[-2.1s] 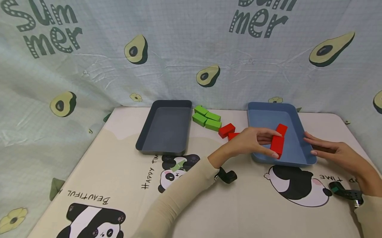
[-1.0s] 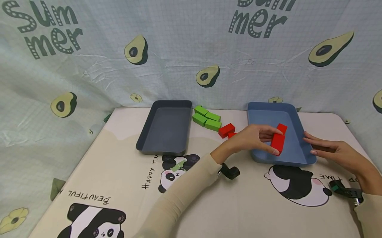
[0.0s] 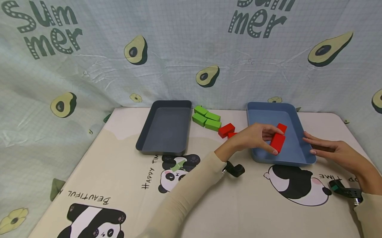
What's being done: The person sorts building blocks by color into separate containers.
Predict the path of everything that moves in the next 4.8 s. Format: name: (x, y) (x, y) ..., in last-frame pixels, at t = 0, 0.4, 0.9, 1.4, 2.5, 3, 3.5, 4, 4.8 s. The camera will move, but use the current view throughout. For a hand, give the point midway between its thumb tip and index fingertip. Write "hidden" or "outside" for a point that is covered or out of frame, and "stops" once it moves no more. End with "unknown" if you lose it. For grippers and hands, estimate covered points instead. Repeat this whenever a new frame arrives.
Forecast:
red block: (278, 143) (278, 142) (275, 140) (272, 131) (273, 130) (275, 129) (271, 125) stops
left hand: (277, 144) (278, 143) (274, 142) (273, 131) (274, 130) (275, 131) (271, 126) stops

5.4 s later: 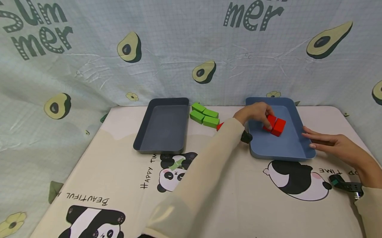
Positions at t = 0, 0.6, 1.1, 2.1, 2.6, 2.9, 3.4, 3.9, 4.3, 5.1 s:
red block: (219, 126) (219, 126) (219, 126) (224, 128) (226, 130) (227, 130) (227, 131) (228, 126) (232, 124) (235, 128)
left hand: (270, 122) (258, 116) (229, 121) (223, 127) (227, 131) (226, 131) (226, 132) (228, 128) (233, 125) (235, 129)

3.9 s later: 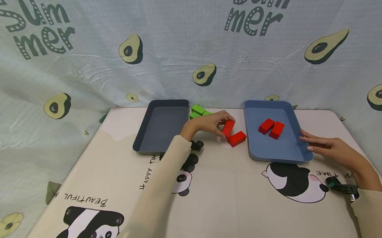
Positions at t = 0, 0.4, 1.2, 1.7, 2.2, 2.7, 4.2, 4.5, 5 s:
red block: (228, 128) (233, 126) (235, 130) (241, 132) (241, 132) (246, 134) (247, 135) (248, 135) (250, 136)
left hand: (227, 130) (233, 127) (235, 131) (240, 133) (241, 133) (245, 135) (246, 136) (247, 136) (249, 136)

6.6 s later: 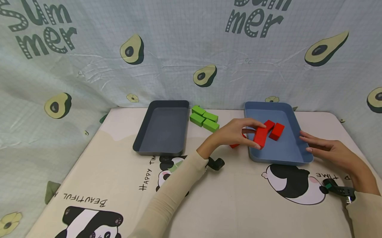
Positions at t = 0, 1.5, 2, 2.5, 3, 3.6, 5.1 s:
red block: (261, 137) (274, 142) (277, 142) (278, 142) (280, 143) (280, 143) (273, 142)
left hand: (259, 138) (272, 144) (276, 143) (277, 142) (279, 143) (280, 143) (273, 143)

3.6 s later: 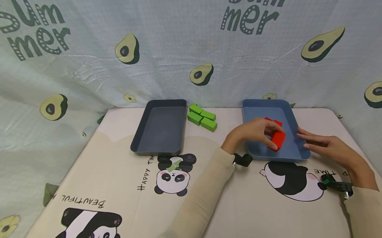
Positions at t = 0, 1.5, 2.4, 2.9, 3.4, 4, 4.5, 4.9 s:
red block: (278, 140) (270, 140) (280, 142) (286, 140) (281, 141) (276, 143) stops
left hand: (278, 141) (271, 141) (280, 144) (284, 140) (280, 142) (262, 132) (235, 131) (232, 137)

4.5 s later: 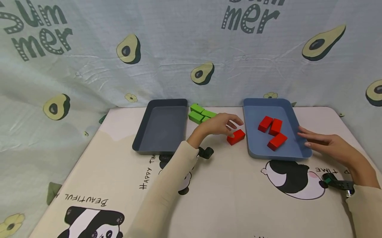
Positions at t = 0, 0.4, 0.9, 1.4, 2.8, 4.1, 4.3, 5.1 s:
left hand: (236, 130) (234, 136) (234, 140) (235, 140) (236, 137) (239, 133) (239, 134) (236, 131)

